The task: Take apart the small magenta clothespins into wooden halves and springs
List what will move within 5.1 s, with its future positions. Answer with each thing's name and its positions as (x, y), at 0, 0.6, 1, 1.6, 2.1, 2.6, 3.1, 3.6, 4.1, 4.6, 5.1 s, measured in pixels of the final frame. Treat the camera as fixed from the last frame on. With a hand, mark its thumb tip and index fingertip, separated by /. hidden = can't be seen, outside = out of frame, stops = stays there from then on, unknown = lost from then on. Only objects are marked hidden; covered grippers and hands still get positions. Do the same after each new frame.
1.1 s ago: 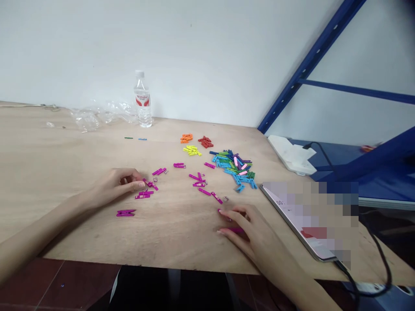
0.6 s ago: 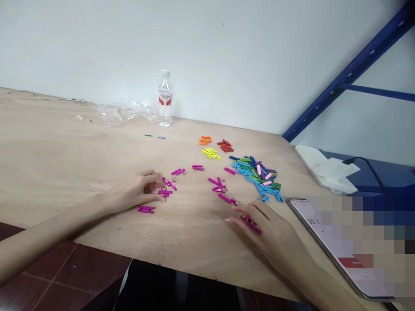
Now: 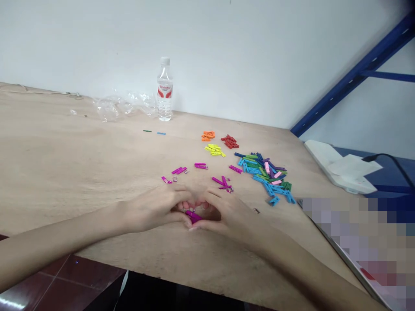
magenta clothespin: (194, 217) (187, 218) (187, 219) (188, 215) (187, 216) (189, 215) (204, 202) (212, 194) (208, 196) (202, 202) (201, 210)
magenta clothespin piece: (174, 191) (184, 188) (211, 173) (237, 158) (233, 157) stops
magenta clothespin piece: (235, 169) (235, 169) (235, 169) (235, 169) (270, 190) (275, 190) (267, 188) stops
left hand: (191, 217)/(190, 213) (181, 194)/(177, 194) (254, 180)/(251, 174) (242, 162)/(241, 155) (264, 186)/(256, 181) (272, 191)/(258, 179) (186, 183)/(180, 184) (202, 215)/(207, 211) (198, 207)/(201, 198) (196, 202)/(199, 204) (194, 212)/(194, 210)
right hand: (194, 223)/(197, 207) (192, 220)/(192, 221) (192, 221)/(192, 218) (194, 222)/(191, 216) (194, 219)/(191, 214) (195, 216)/(193, 214) (206, 202)/(202, 204) (214, 195)/(206, 193) (216, 196)/(209, 197) (210, 202)/(204, 202) (209, 206)/(203, 212)

